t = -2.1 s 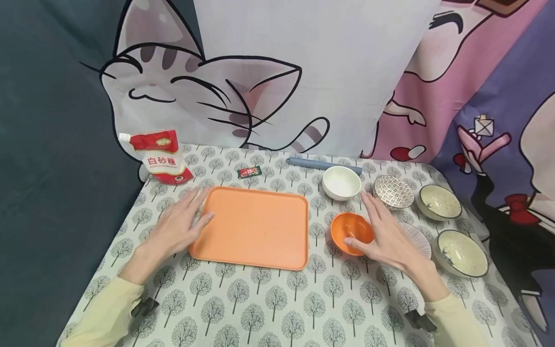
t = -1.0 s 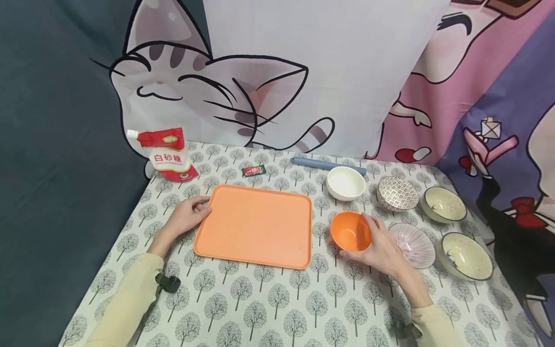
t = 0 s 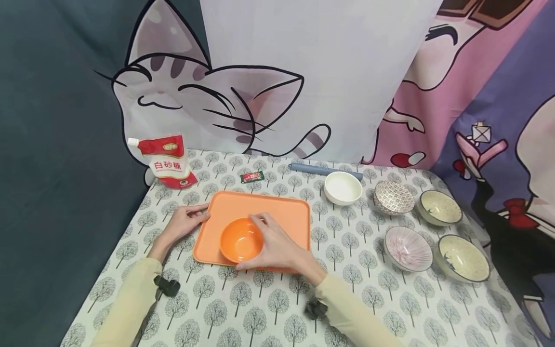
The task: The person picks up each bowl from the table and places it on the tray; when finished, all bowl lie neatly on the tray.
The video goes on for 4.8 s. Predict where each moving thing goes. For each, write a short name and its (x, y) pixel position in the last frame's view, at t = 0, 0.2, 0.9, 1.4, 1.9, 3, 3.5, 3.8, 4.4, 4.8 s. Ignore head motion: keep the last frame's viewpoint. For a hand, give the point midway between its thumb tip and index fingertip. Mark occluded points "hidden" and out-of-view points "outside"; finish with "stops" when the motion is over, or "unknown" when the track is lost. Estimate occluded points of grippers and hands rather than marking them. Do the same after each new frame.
orange bowl: (241, 241) (223, 241) (204, 240) stops
white bowl: (343, 189) (343, 189) (343, 189) (343, 189) (343, 189) (333, 183) (284, 182) (249, 186) (216, 193) (217, 193)
right hand: (242, 239) (224, 239) (205, 237) (272, 181) (332, 163) (336, 183) (285, 181) (249, 185) (216, 194) (216, 194)

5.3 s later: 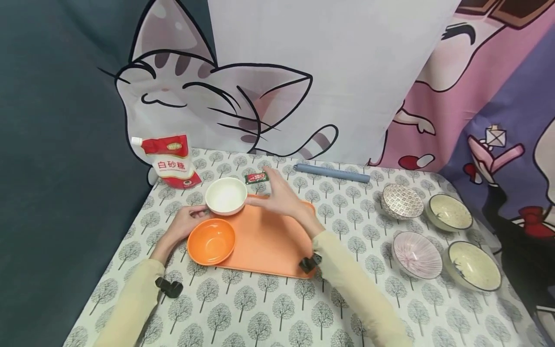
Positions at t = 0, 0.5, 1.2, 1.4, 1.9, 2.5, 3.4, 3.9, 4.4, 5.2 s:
pink striped bowl: (417, 254) (417, 254) (417, 254) (417, 254) (414, 254) (405, 249) (316, 233) (270, 240) (254, 247) (257, 248)
right hand: (253, 182) (321, 191) (406, 230) (407, 245) (418, 254) (405, 248) (314, 235) (268, 241) (253, 250) (276, 233)

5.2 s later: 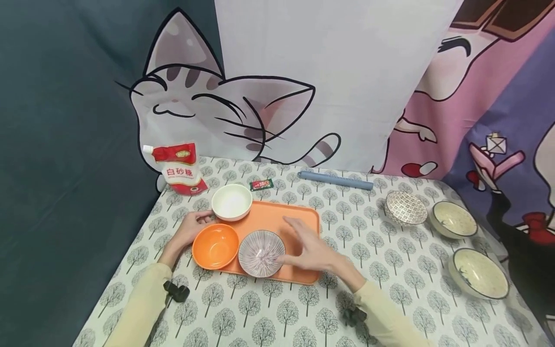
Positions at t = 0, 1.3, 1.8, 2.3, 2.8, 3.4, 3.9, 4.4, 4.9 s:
black and white checkered bowl: (406, 209) (402, 205) (403, 206) (369, 204) (324, 207) (288, 211) (273, 208) (270, 209) (269, 208)
right hand: (280, 237) (402, 203) (405, 206) (372, 204) (325, 208) (288, 212) (273, 207) (271, 208) (268, 206)

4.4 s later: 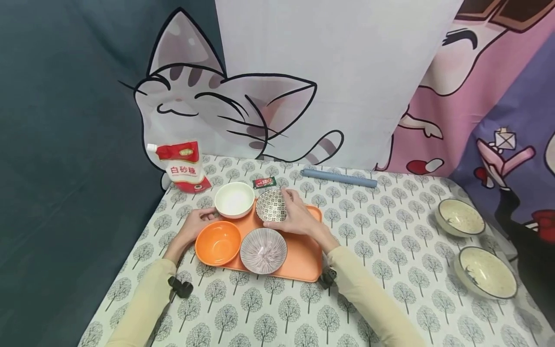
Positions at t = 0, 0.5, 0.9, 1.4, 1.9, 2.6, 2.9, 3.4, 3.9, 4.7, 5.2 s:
pale green bowl with dark rim: (486, 273) (486, 273) (486, 273) (486, 273) (486, 273) (483, 267) (484, 268) (451, 267) (388, 259) (314, 258) (308, 261)
right hand: (273, 205) (270, 204) (296, 197) (369, 201) (443, 220) (489, 265) (488, 267) (458, 265) (389, 259) (312, 259) (305, 262)

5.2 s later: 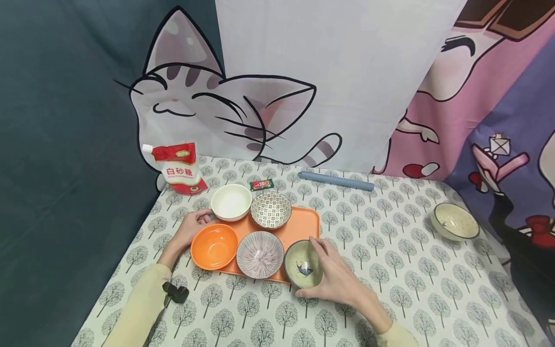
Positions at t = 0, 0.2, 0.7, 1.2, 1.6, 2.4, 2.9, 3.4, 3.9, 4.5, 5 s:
pale green bowl with dark rim: (454, 222) (454, 222) (454, 222) (454, 222) (454, 222) (457, 221) (456, 221) (438, 219) (391, 212) (334, 210) (312, 216)
right hand: (303, 266) (307, 263) (365, 227) (433, 206) (461, 209) (462, 227) (460, 225) (443, 220) (396, 211) (338, 210) (315, 214)

